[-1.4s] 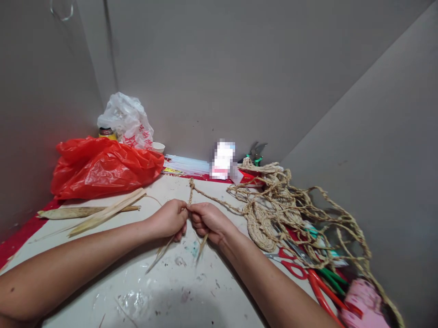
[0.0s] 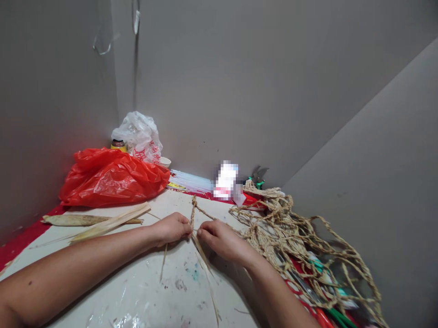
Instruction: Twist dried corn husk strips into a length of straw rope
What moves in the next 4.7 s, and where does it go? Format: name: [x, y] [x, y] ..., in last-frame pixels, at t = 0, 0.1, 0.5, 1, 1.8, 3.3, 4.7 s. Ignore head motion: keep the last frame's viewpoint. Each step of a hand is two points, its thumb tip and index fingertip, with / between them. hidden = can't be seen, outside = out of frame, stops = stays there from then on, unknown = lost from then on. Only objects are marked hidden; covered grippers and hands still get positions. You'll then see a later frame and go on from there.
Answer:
left hand: [195, 230]/[190, 237] [195, 230]/[191, 237] [196, 232]/[189, 235] [198, 230]/[191, 232] [199, 230]/[195, 230] [191, 252]/[189, 251] [198, 233]/[194, 238]
right hand: [201, 233]/[203, 243] [203, 234]/[203, 244] [190, 253]/[194, 267] [198, 218]/[203, 232] [213, 227]/[211, 222] [191, 231]/[199, 236] [199, 234]/[201, 245]

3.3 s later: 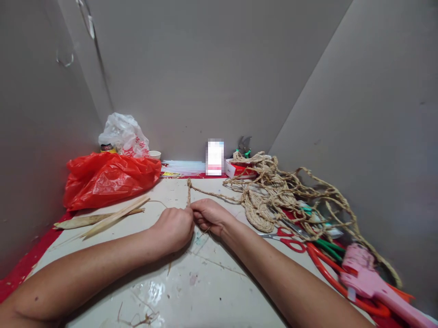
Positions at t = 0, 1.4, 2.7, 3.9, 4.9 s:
left hand: [192, 226]/[191, 226] [194, 209]/[192, 214] [198, 209]/[197, 218] [191, 207]/[191, 213] [196, 211]/[195, 214]
right hand: [188, 209]/[196, 211] [196, 211]/[200, 219] [189, 203]/[197, 220] [190, 209]/[192, 215] [197, 191]/[196, 194]

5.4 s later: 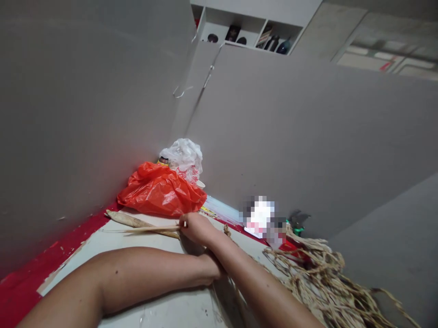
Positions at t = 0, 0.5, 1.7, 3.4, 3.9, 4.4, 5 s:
long pale corn husk strip: [156, 229] [270, 286] [213, 322] [231, 254] [140, 212] stops
right hand: [184, 229]/[180, 228] [247, 228]/[242, 215] [232, 273]/[237, 290] [234, 231]/[242, 245] [276, 246]/[269, 245] [240, 266]/[244, 272] [237, 265]/[242, 266]

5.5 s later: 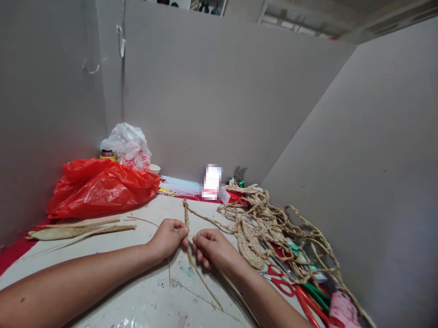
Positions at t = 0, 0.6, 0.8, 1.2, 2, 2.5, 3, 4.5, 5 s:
left hand: [192, 229]/[188, 236] [192, 233]/[188, 234] [193, 226]/[189, 229] [190, 231]/[186, 225] [184, 233]/[189, 235] [188, 240]/[192, 236] [196, 241]/[189, 243] [187, 239]/[183, 243] [195, 232]/[183, 234]
right hand: [192, 238]/[194, 249] [184, 240]/[187, 254] [197, 220]/[200, 231] [185, 225]/[191, 240] [188, 233]/[187, 237] [186, 235]/[197, 240] [188, 238]/[197, 244] [189, 250]/[190, 265] [195, 227]/[201, 243]

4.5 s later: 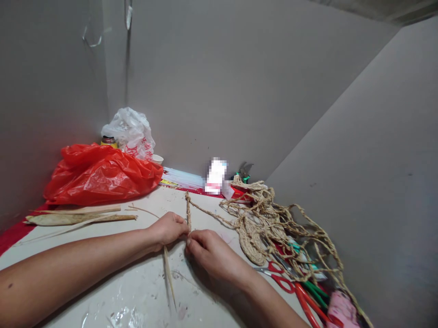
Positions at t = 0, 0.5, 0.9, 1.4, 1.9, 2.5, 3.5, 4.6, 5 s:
left hand: [189, 231]/[185, 235] [198, 225]/[185, 227] [198, 228]/[191, 237] [190, 229]/[190, 239] [193, 248]/[195, 244] [190, 228]/[188, 239] [192, 233]/[183, 235] [190, 235]/[189, 243] [193, 247]/[194, 242]
right hand: [191, 243]/[191, 257] [198, 220]/[204, 237] [190, 223]/[193, 240] [191, 231]/[191, 238] [188, 234]/[198, 241] [190, 232]/[191, 242] [189, 248]/[189, 260] [187, 229]/[192, 246] [187, 232]/[198, 248]

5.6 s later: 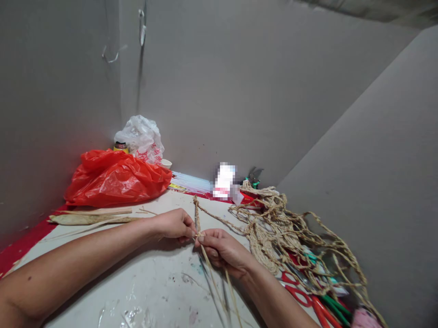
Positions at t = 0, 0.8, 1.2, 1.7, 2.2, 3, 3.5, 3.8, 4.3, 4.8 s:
thin curved husk fibre: [149, 211] [149, 211] [149, 246] hidden hidden hidden hidden hidden hidden hidden
left hand: [197, 239]/[195, 243] [150, 208]/[146, 212] [158, 211]/[159, 206] [136, 206]/[141, 201] [105, 215]/[109, 216] [99, 212]/[102, 212] [120, 212]/[120, 217] [125, 222]/[119, 224] [124, 222]/[118, 218] [122, 225]/[122, 226]

